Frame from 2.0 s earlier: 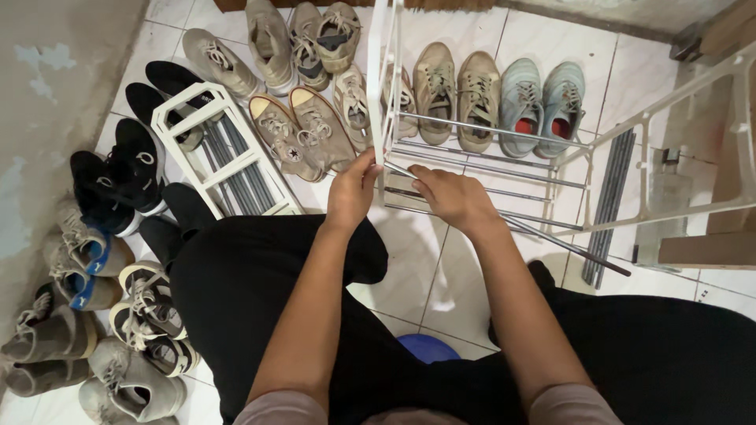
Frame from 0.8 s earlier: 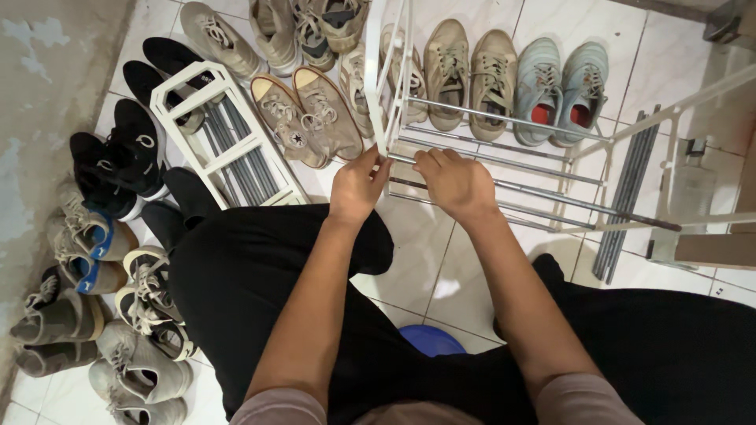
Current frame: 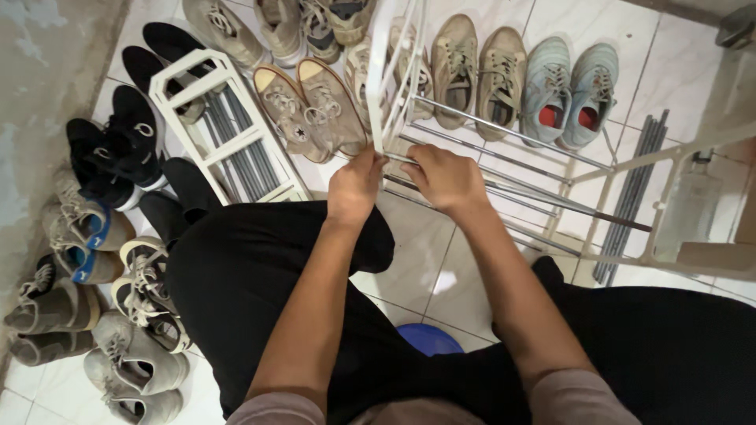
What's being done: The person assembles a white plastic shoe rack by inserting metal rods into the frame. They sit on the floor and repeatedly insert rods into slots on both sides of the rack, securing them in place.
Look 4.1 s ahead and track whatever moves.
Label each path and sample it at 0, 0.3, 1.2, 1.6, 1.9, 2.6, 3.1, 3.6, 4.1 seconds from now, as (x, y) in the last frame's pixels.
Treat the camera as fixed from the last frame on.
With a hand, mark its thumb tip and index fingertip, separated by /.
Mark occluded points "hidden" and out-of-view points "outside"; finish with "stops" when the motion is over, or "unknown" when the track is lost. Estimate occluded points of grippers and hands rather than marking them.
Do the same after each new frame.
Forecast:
metal rod: (517, 191) (516, 198) (515, 197) (519, 202) (517, 214) (516, 209) (516, 199) (512, 208) (539, 210)
white plastic shoe rack with metal rods: (502, 163) (502, 166) (502, 168) (503, 169) (507, 166) (503, 168) (504, 167) (502, 168) (543, 178)
left hand: (384, 161)/(379, 149) (385, 161)/(381, 146) (388, 159)/(383, 150) (389, 164)/(387, 153) (392, 165)/(386, 153) (394, 161)/(387, 154) (395, 167)/(386, 148) (393, 169)/(384, 149) (501, 221)/(484, 212)
right hand: (406, 167)/(415, 161) (406, 168)/(416, 159) (402, 167)/(409, 153) (400, 168)/(415, 170) (401, 162)/(413, 181) (400, 169)/(408, 164) (405, 162)/(413, 171) (401, 164)/(407, 173) (514, 179)/(526, 165)

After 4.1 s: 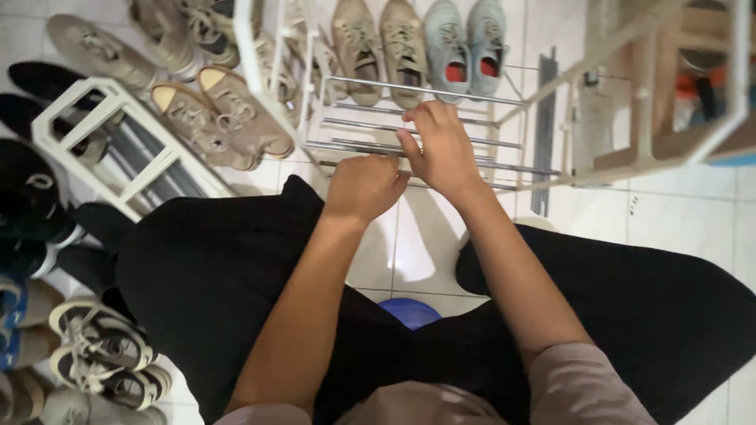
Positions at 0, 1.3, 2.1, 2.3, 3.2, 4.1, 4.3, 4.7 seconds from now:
white plastic shoe rack with metal rods: (425, 128) (439, 134) (445, 132) (444, 130) (433, 130) stops
left hand: (405, 179)/(390, 175) (537, 191)/(547, 173) (533, 182)/(543, 172) (533, 180)/(542, 171) (532, 181)/(527, 176) (545, 178)/(536, 174) (547, 176)/(532, 173) (540, 177)/(531, 175)
right hand: (401, 135)/(407, 119) (565, 189)/(573, 168) (566, 184)/(576, 157) (560, 184)/(575, 159) (541, 183)/(572, 170) (557, 190)/(576, 184) (545, 193)/(568, 188) (552, 192)/(567, 186)

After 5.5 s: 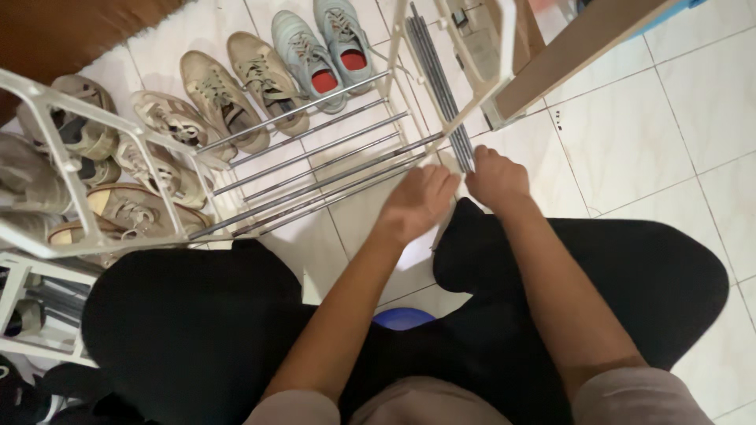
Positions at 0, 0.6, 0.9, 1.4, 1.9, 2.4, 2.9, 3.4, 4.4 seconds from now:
metal rod: hidden hidden (433, 93) (442, 89) outside outside (350, 143) (344, 101) (251, 68)
left hand: (446, 188)/(446, 187) (424, 199)/(423, 194) (428, 192)/(425, 185) (430, 192)/(429, 184) (429, 207)/(429, 194) (301, 243)/(291, 236) (227, 261)/(213, 258) (148, 275)/(152, 279) (128, 233)/(131, 223)
right hand: (471, 172)/(482, 161) (465, 179)/(469, 175) (463, 175)/(467, 171) (458, 163)/(463, 167) (527, 70)/(520, 65) (534, 77)/(528, 46) (354, 173)/(352, 161) (320, 129)/(331, 113) (223, 140)/(210, 111)

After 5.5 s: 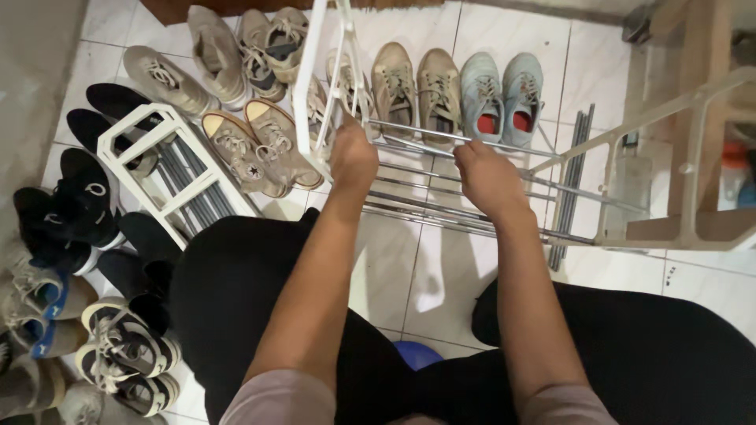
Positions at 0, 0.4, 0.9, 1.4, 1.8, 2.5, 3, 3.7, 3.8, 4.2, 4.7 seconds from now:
metal rod: (508, 169) (525, 163) (531, 163) (522, 175) (518, 189) (532, 159) (514, 188) (507, 185) (508, 189) (506, 198) (515, 189)
white plastic shoe rack with metal rods: (461, 175) (484, 195) (480, 190) (481, 192) (483, 191) (479, 190) stops
left hand: (364, 146)/(350, 122) (386, 168)/(377, 133) (376, 161)/(378, 130) (379, 162)/(378, 130) (385, 163)/(380, 130) (384, 169)/(376, 134) (380, 165)/(378, 132) (375, 168)/(374, 147) stops
right hand: (461, 164)/(456, 154) (444, 155)/(451, 151) (457, 160)/(443, 149) (451, 166)/(437, 153) (432, 167)/(438, 165) (423, 154)/(427, 153) (415, 163)/(421, 166) (407, 164)/(415, 164) (405, 161)/(413, 167) (400, 157)/(411, 170) (406, 162)/(409, 160)

